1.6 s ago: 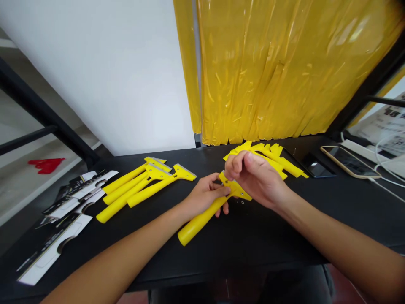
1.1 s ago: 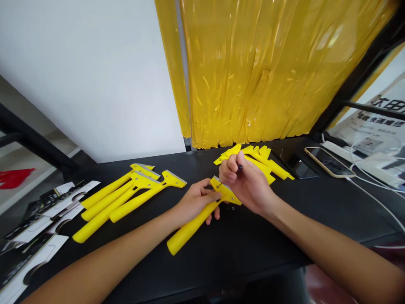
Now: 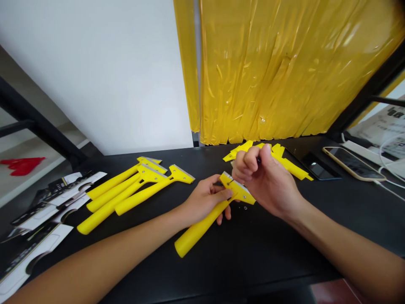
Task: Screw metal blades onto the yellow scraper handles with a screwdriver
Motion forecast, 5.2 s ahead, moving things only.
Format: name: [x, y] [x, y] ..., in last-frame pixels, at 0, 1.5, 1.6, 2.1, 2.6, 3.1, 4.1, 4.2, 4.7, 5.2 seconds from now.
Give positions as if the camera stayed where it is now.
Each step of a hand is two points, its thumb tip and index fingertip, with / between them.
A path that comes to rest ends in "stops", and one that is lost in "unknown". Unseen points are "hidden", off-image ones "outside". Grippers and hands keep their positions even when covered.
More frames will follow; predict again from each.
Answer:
yellow scraper handle: [208, 220] [209, 220] [209, 219] [209, 220] [210, 220] [201, 204] [200, 187] stops
small dark-handled screwdriver: [255, 163] [243, 165] [247, 162] [245, 166] [246, 166] [255, 154] hidden hidden hidden hidden
metal scraper blade: [239, 185] [233, 178] [234, 177] [235, 177] [235, 178] [233, 166] [231, 180] [231, 181] [233, 185] [233, 181]
yellow plastic clamp plate: [238, 190] [233, 183] [234, 182] [233, 183] [234, 183] [230, 171] [226, 180] stops
left hand: [237, 191]/[233, 186] [235, 186]/[227, 186] [235, 186]/[227, 186] [235, 187]/[228, 186] [235, 187]/[229, 186] [233, 176]/[224, 174] [216, 186]/[217, 186] [214, 187]/[215, 188] [214, 189]/[215, 191] [216, 189]/[219, 187]
right hand: [273, 142]/[254, 170] [259, 157]/[244, 160] [261, 154]/[246, 156] [260, 157]/[242, 159] [262, 154]/[250, 152] [271, 151]/[262, 141] [233, 203]/[222, 163] [231, 203]/[220, 165] [232, 206]/[220, 167] [231, 189]/[222, 170]

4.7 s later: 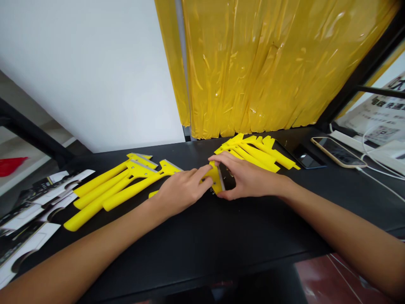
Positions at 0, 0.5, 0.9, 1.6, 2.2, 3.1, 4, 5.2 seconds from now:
yellow scraper handle: [190, 186] [189, 183] [187, 183] [188, 185] [183, 197] [186, 202] [200, 217] [191, 210]
metal scraper blade: [221, 177] [220, 173] [222, 175] [222, 178] [204, 153] [207, 161] [213, 161] [214, 154]
yellow plastic clamp plate: [216, 177] [215, 175] [216, 175] [217, 177] [203, 158] [205, 166] [210, 168] [211, 160]
left hand: [202, 182]/[204, 183] [204, 181]/[207, 180] [204, 180]/[204, 184] [201, 180]/[204, 183] [204, 163]/[197, 166] [209, 170]/[200, 175] [219, 179]/[205, 183] [219, 170]/[204, 173]
right hand: [220, 197]/[208, 160] [217, 181]/[209, 163] [218, 194]/[208, 159] [220, 195]/[206, 158] [226, 157]/[219, 151] [219, 175]/[218, 176] [219, 172]/[219, 179] [226, 172]/[227, 172]

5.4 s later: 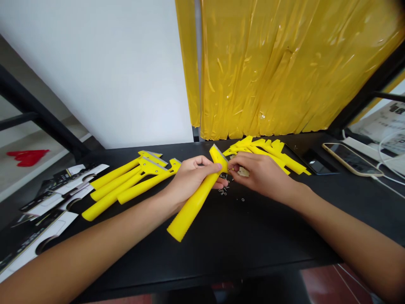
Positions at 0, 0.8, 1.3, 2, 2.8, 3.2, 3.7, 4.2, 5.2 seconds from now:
yellow scraper handle: [198, 198] [209, 215] [209, 214] [202, 207] [197, 199] [203, 205] [207, 208] [200, 203] [203, 209]
metal scraper blade: [221, 153] [226, 156] [230, 158] [224, 152] [219, 156] [221, 156] [223, 157] [219, 154] [219, 157]
yellow plastic clamp plate: [218, 158] [222, 167] [227, 166] [221, 158] [216, 161] [219, 160] [220, 162] [217, 158] [217, 163]
left hand: [225, 165]/[215, 169] [228, 177]/[217, 180] [232, 179]/[221, 182] [230, 168]/[216, 171] [222, 166]/[211, 168] [226, 168]/[212, 172] [229, 172]/[215, 175] [222, 165]/[211, 169] [226, 171]/[211, 174]
right hand: [234, 171]/[231, 173] [226, 165]/[226, 172] [226, 167]/[231, 172] [235, 171]/[235, 173] [228, 172]/[225, 172] [229, 170]/[225, 171] [231, 174]/[229, 174] [228, 169]/[225, 169] [231, 172]/[227, 172]

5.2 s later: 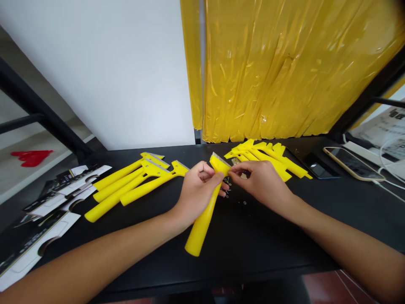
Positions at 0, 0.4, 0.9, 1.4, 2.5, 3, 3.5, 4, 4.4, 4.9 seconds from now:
yellow scraper handle: [206, 211] [209, 218] [197, 205] [200, 207] [198, 206] [202, 212] [197, 194] [196, 195] [194, 193] [194, 188]
metal scraper blade: [222, 160] [223, 165] [220, 164] [221, 163] [219, 161] [223, 162] [224, 160] [236, 152] [239, 169] [240, 171]
left hand: [229, 173]/[214, 177] [231, 183]/[216, 181] [226, 178]/[221, 174] [227, 178]/[220, 172] [224, 176]/[220, 169] [230, 181]/[221, 173] [224, 174]/[222, 164] [224, 175]/[225, 168] [220, 173]/[218, 169] [223, 171]/[222, 165]
right hand: [233, 175]/[229, 175] [232, 180]/[232, 180] [234, 180]/[232, 181] [230, 179]/[225, 179] [231, 176]/[228, 176] [235, 180]/[233, 180] [234, 167]/[231, 168] [241, 155]/[241, 163] [244, 166]/[243, 167] [237, 159]/[235, 157]

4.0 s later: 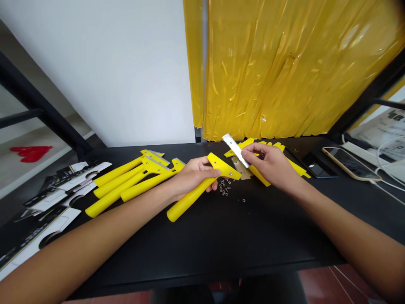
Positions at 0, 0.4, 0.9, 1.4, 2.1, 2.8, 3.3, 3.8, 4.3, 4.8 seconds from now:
yellow scraper handle: [196, 192] [194, 190] [194, 185] [197, 186] [196, 184] [196, 184] [194, 182] [194, 194] [201, 207] [195, 205]
metal scraper blade: [236, 150] [238, 167] [240, 169] hidden hidden hidden hidden hidden hidden hidden
yellow plastic clamp plate: [224, 167] [218, 165] [221, 158] [227, 180] [226, 179] [229, 180] [223, 174] [212, 153] [216, 161] [217, 162]
left hand: [224, 173]/[225, 165] [220, 170]/[218, 167] [223, 169]/[222, 163] [218, 185]/[226, 183] [214, 185]/[226, 170] [213, 184]/[220, 165] [213, 179]/[220, 165] [220, 163]/[217, 173] [226, 170]/[220, 180] [229, 173]/[224, 183]
right hand: [240, 153]/[241, 161] [243, 164]/[243, 165] [237, 157]/[234, 155] [231, 199]/[220, 163] [231, 196]/[219, 159] [236, 196]/[220, 163] [229, 195]/[223, 156] [230, 168]/[228, 164] [229, 167]/[226, 169] [234, 174]/[230, 174]

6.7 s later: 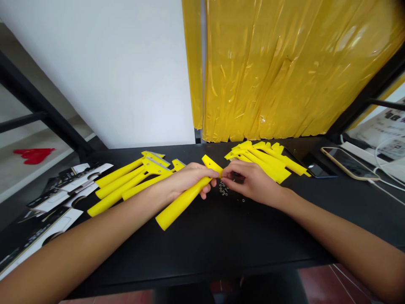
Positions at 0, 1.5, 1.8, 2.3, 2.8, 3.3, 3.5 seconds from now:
yellow scraper handle: [188, 197] [200, 207] [199, 207] [191, 193] [193, 181] stops
yellow plastic clamp plate: [213, 165] [213, 167] [215, 169] [218, 160] [225, 179] stops
left hand: [223, 175]/[217, 182] [223, 175]/[218, 185] [224, 177]/[219, 187] [220, 171]/[214, 180] [210, 180]/[223, 167] stops
right hand: [225, 180]/[224, 180] [229, 174]/[227, 176] [232, 177]/[228, 177] [231, 172]/[228, 157] [228, 198]/[219, 156] [233, 198]/[220, 156] [232, 197]/[220, 156]

